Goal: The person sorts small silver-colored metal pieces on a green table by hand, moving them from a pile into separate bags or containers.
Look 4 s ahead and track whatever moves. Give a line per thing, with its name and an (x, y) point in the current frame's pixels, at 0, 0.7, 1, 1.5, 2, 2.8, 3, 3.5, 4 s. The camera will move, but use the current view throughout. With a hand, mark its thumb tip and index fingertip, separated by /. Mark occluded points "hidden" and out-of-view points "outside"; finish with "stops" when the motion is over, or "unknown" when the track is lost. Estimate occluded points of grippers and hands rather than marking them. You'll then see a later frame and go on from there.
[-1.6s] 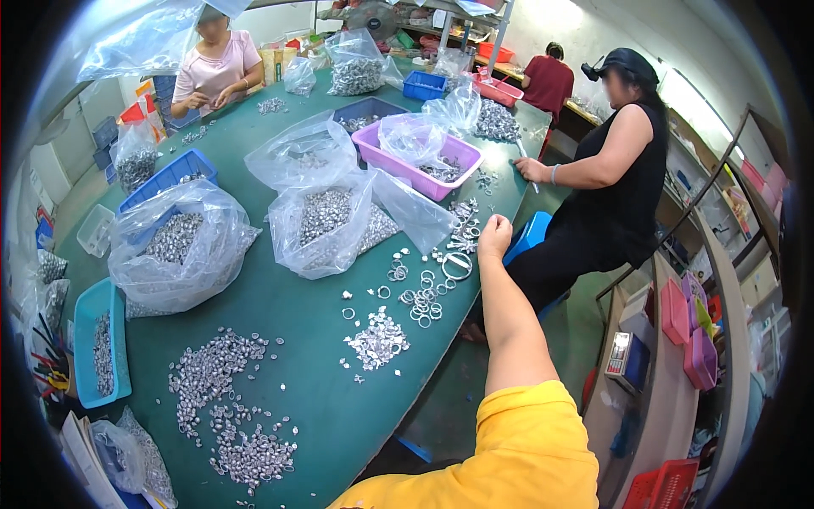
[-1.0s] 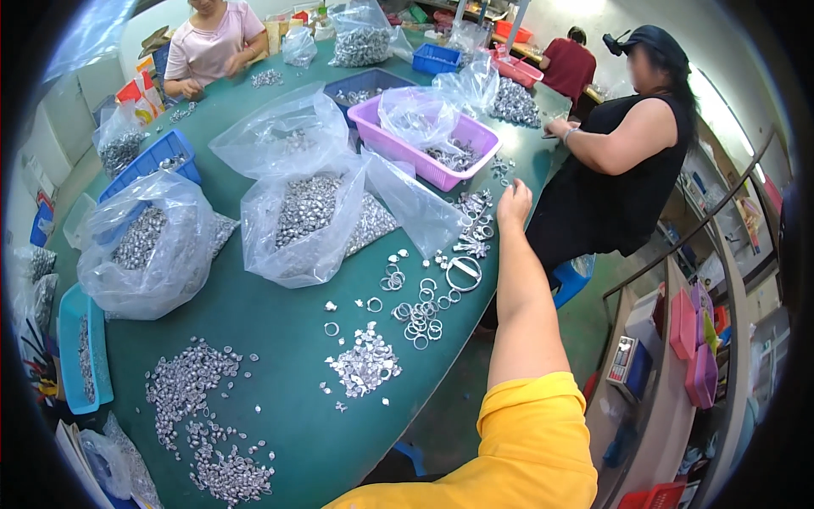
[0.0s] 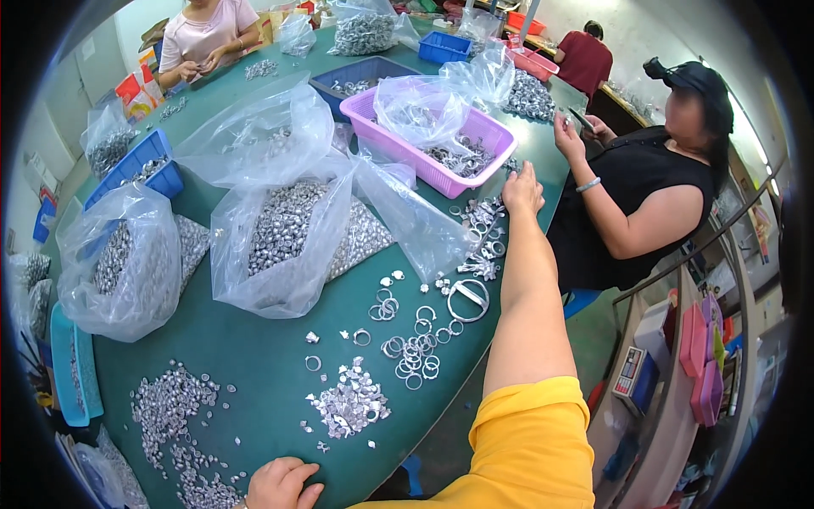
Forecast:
small silver ring: hidden (514, 179) (531, 175) (538, 180) (542, 185) (544, 186) (537, 181) hidden hidden
right hand: (515, 173)/(524, 164) (515, 180)/(522, 179) (530, 176)/(532, 174) (537, 179)/(536, 175) (542, 183)/(544, 175) (542, 185)/(547, 181) (539, 183)/(541, 181) (538, 195)/(541, 193) (540, 189)/(546, 181)

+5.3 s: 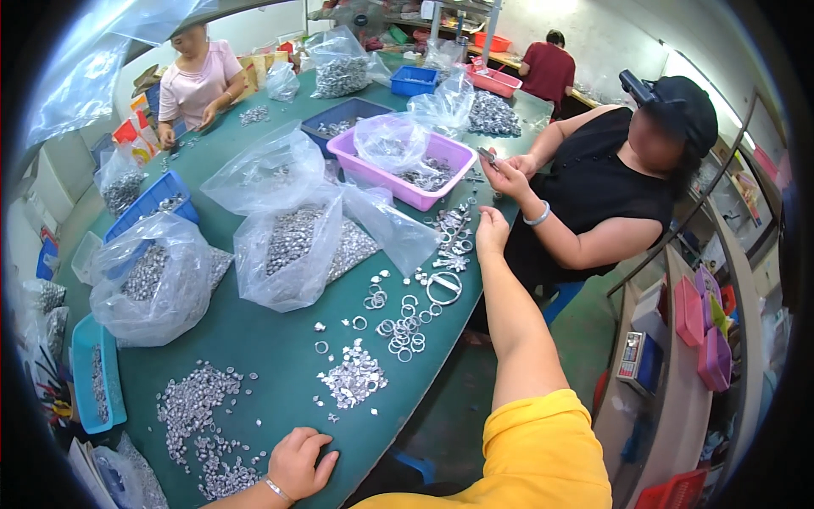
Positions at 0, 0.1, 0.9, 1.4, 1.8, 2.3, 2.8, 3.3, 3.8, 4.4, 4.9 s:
tapered metal ring-sizing stick: (490, 159) (490, 159) (455, 176) (461, 157) (373, 240) (138, 501) (127, 492) (114, 495) (130, 486) (147, 471) (146, 457)
silver ring: hidden hidden hidden hidden hidden hidden hidden (158, 401) (181, 405) (203, 414) (190, 412)
left hand: (336, 452)/(328, 440) (339, 453)/(331, 439) outside (161, 470)/(151, 473) (196, 426)/(184, 405) (234, 394)/(228, 357) (199, 389)/(204, 380) (153, 406)/(157, 387) (177, 414)/(178, 394) (198, 424)/(201, 402) (191, 425)/(187, 396)
right hand: (487, 212)/(483, 209) (491, 216)/(489, 213) (489, 204)/(506, 178) (479, 169)/(486, 150) (457, 160)/(467, 139) (298, 444)/(274, 397) (278, 465)/(258, 424) (261, 472)/(246, 427) (275, 472)/(253, 433) (277, 474)/(255, 436) (279, 457)/(245, 425)

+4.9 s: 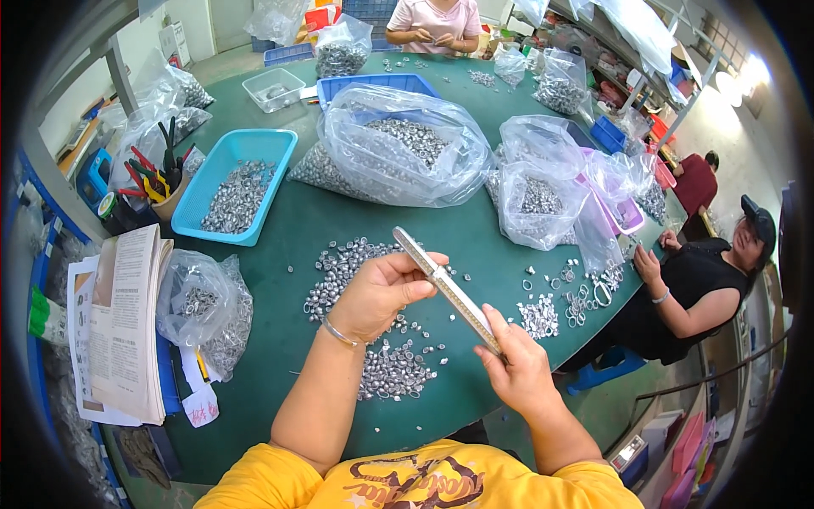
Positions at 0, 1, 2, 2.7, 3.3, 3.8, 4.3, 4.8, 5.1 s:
tapered metal ring-sizing stick: (449, 289) (489, 300) (649, 276) (675, 256) hidden hidden hidden hidden hidden
silver ring: (436, 274) (473, 290) hidden hidden hidden hidden hidden hidden hidden
left hand: (430, 285)/(440, 258) (427, 280)/(432, 244) (372, 234)/(383, 234) (350, 230)/(361, 228) (350, 233)/(364, 230) (356, 234)/(379, 221) (292, 345)/(300, 332) (318, 372)/(318, 371) (318, 375)/(319, 372)
right hand: (482, 350)/(489, 308) (548, 329)/(557, 316) (637, 284)/(634, 288) (657, 265)/(651, 269) (617, 352)/(588, 362) unknown

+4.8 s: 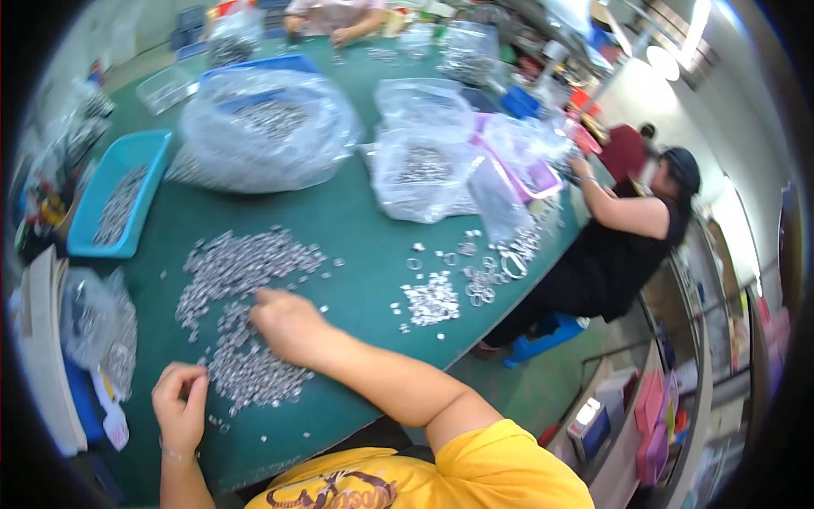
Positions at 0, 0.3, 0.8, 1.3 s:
right hand: (269, 328)/(265, 324) (275, 323)/(267, 321) (252, 314)/(247, 310) (254, 316)/(248, 315)

